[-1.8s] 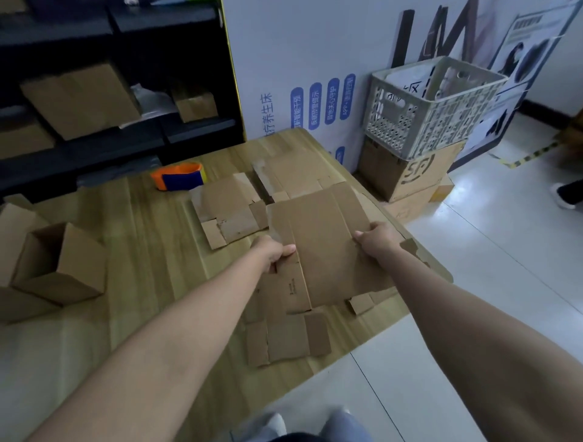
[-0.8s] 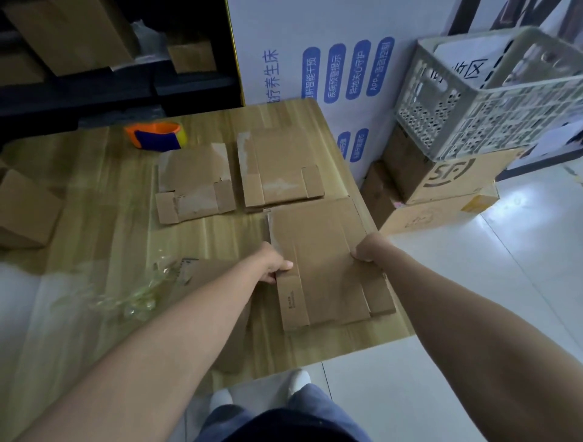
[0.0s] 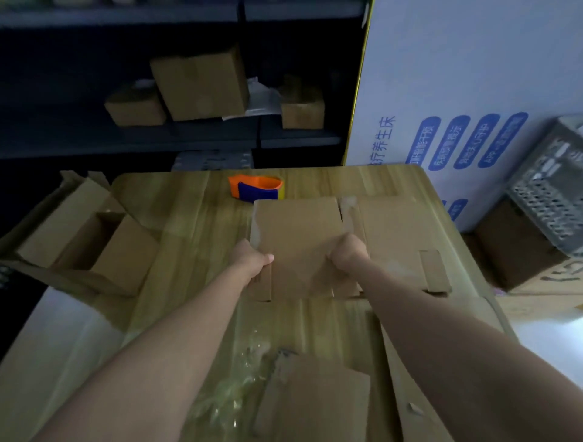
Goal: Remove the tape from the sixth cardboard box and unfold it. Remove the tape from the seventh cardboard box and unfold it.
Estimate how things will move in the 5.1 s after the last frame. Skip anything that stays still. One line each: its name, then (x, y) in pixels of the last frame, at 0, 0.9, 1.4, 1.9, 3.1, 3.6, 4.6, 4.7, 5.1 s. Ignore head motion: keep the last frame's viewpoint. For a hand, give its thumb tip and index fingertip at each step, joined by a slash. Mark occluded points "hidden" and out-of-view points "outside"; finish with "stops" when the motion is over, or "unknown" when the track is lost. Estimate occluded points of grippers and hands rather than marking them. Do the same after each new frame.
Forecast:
small brown cardboard box: (109, 255) (109, 255) (109, 255) (120, 250) (357, 388) (359, 431) stops
left hand: (274, 255)/(257, 249) (259, 252)/(249, 237) (149, 254)/(154, 237) (16, 280)/(23, 267) (299, 400)/(299, 363) outside/(330, 440) (350, 435)/outside (349, 432)/outside (360, 429)/(358, 437)
right hand: (335, 248)/(339, 246) (315, 256)/(319, 246) (197, 253)/(205, 238) (86, 288)/(81, 258) (400, 421)/(371, 440) outside/(391, 410) outside/(394, 411) stops

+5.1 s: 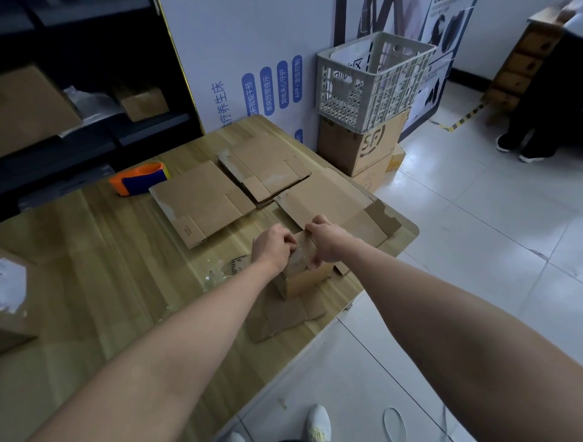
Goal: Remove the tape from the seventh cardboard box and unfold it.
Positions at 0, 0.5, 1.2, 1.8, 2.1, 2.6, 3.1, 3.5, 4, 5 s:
small brown cardboard box: (304, 267) (305, 267) (306, 267) (305, 263) (301, 264) (312, 250) (279, 260) (246, 283) (284, 246) (233, 235)
strip of clear tape: hidden hidden hidden hidden (270, 250) (262, 232) (250, 233) (225, 244) (175, 261) (217, 287)
left hand: (293, 240)/(294, 245) (291, 241)/(294, 244) (290, 240)/(289, 236) (275, 247)/(282, 252) (274, 251)/(260, 248) (235, 226)/(228, 222) (253, 228)/(246, 239) (205, 233)/(209, 240) (161, 255)/(162, 259) (204, 294)/(204, 277)
right hand: (307, 267)/(305, 227) (308, 267)/(305, 227) (307, 266)/(305, 229) (311, 263)/(307, 228) (308, 266)/(305, 227) (319, 255)/(318, 205) (289, 268)/(291, 214) (264, 295)/(259, 249) (280, 259)/(291, 215) (230, 248)/(251, 204)

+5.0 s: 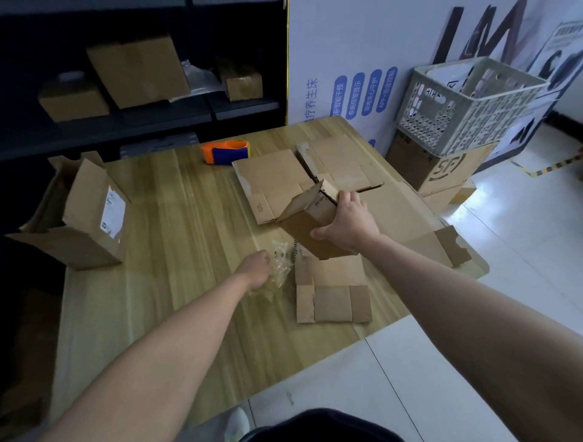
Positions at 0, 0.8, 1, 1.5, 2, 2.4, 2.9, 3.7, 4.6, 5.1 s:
small brown cardboard box: (315, 221) (228, 212) (222, 214) (237, 206) (245, 200) (239, 203) (205, 207) (335, 269) (353, 283) (354, 297)
left hand: (267, 268)/(269, 253) (229, 190)/(220, 195) (229, 206)/(214, 201) (237, 211)/(226, 198) (230, 198)/(229, 198) (202, 190)/(217, 192) (206, 207)/(196, 206) (316, 277)/(300, 269) (327, 297)/(314, 267) (295, 242)/(293, 235)
right hand: (309, 232)/(336, 197) (226, 224)/(253, 184) (226, 215)/(247, 187) (259, 196)/(264, 198) (254, 195)/(286, 174) (266, 200)/(285, 182) (240, 214)/(243, 202) (367, 270)/(370, 275) (369, 282)/(374, 281) (322, 237)/(326, 231)

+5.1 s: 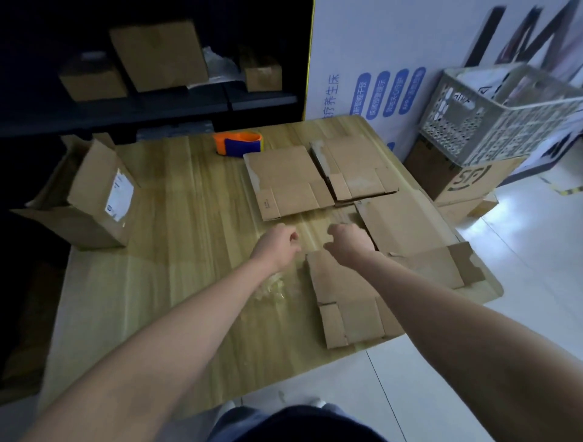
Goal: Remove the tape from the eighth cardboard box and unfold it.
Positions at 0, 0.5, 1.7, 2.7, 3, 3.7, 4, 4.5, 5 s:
cardboard box with white label: (87, 194) (89, 180) (292, 187) (372, 257) stops
left hand: (298, 244)/(297, 237) (68, 199)/(79, 189) (256, 188)/(229, 128) (356, 227)/(354, 222) (356, 221)/(352, 225) (351, 217)/(349, 217) (355, 219)/(350, 221) (356, 221)/(351, 223) (383, 235)/(373, 230)
right hand: (326, 242)/(331, 236) (99, 207)/(89, 178) (331, 137)/(320, 140) (372, 256)/(389, 204) (371, 258)/(389, 207) stops

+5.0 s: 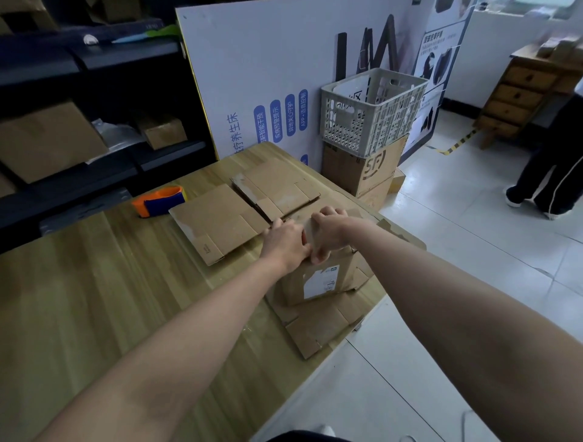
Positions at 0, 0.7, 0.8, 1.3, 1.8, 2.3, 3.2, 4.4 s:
cardboard box with white label: (315, 262) (317, 259) (317, 260) (314, 258) (324, 249) (293, 241) (310, 253) (321, 254)
strip of clear tape: hidden hidden hidden (287, 231) (286, 228) (281, 217) (307, 220) (299, 231)
left hand: (311, 238)/(302, 237) (293, 216)/(291, 229) (310, 233)/(294, 234) (271, 229)/(269, 231) (269, 222)/(275, 225) (288, 191)/(263, 199) (297, 213)/(302, 217) (308, 231)/(291, 225)
right hand: (311, 260)/(311, 216) (312, 260)/(311, 214) (312, 260)/(311, 213) (311, 256)/(313, 215) (307, 266)/(291, 193) (305, 259)/(304, 193) (315, 260)/(323, 210) (314, 262)/(322, 209)

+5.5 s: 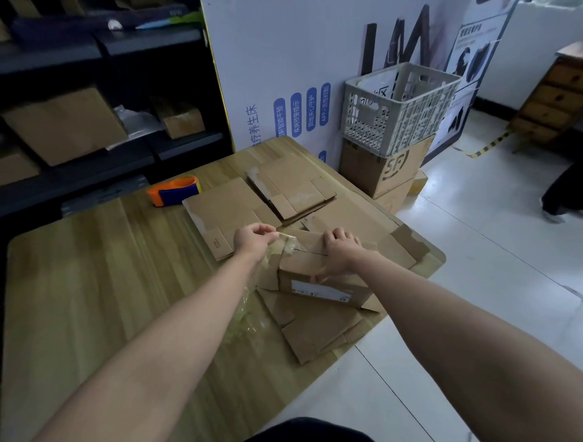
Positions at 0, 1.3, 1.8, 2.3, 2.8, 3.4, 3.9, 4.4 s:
cardboard box with white label: (323, 268) (322, 269) (324, 272) (330, 257) (305, 241) (261, 233) (281, 260) (306, 270)
strip of clear tape: (287, 240) (288, 242) (277, 242) (229, 264) (242, 307) hidden hidden hidden
left hand: (277, 235)/(275, 232) (283, 234)/(271, 232) (260, 240)/(264, 242) (226, 271)/(222, 270) (234, 322)/(241, 312) (196, 283)/(198, 280) (251, 243)/(244, 234) (271, 245)/(270, 231)
right hand: (312, 279)/(322, 231) (310, 277)/(321, 233) (313, 280)/(324, 236) (316, 261)/(329, 217) (292, 254)/(308, 198) (254, 254)/(267, 192) (265, 277)/(279, 217) (319, 248)/(330, 237)

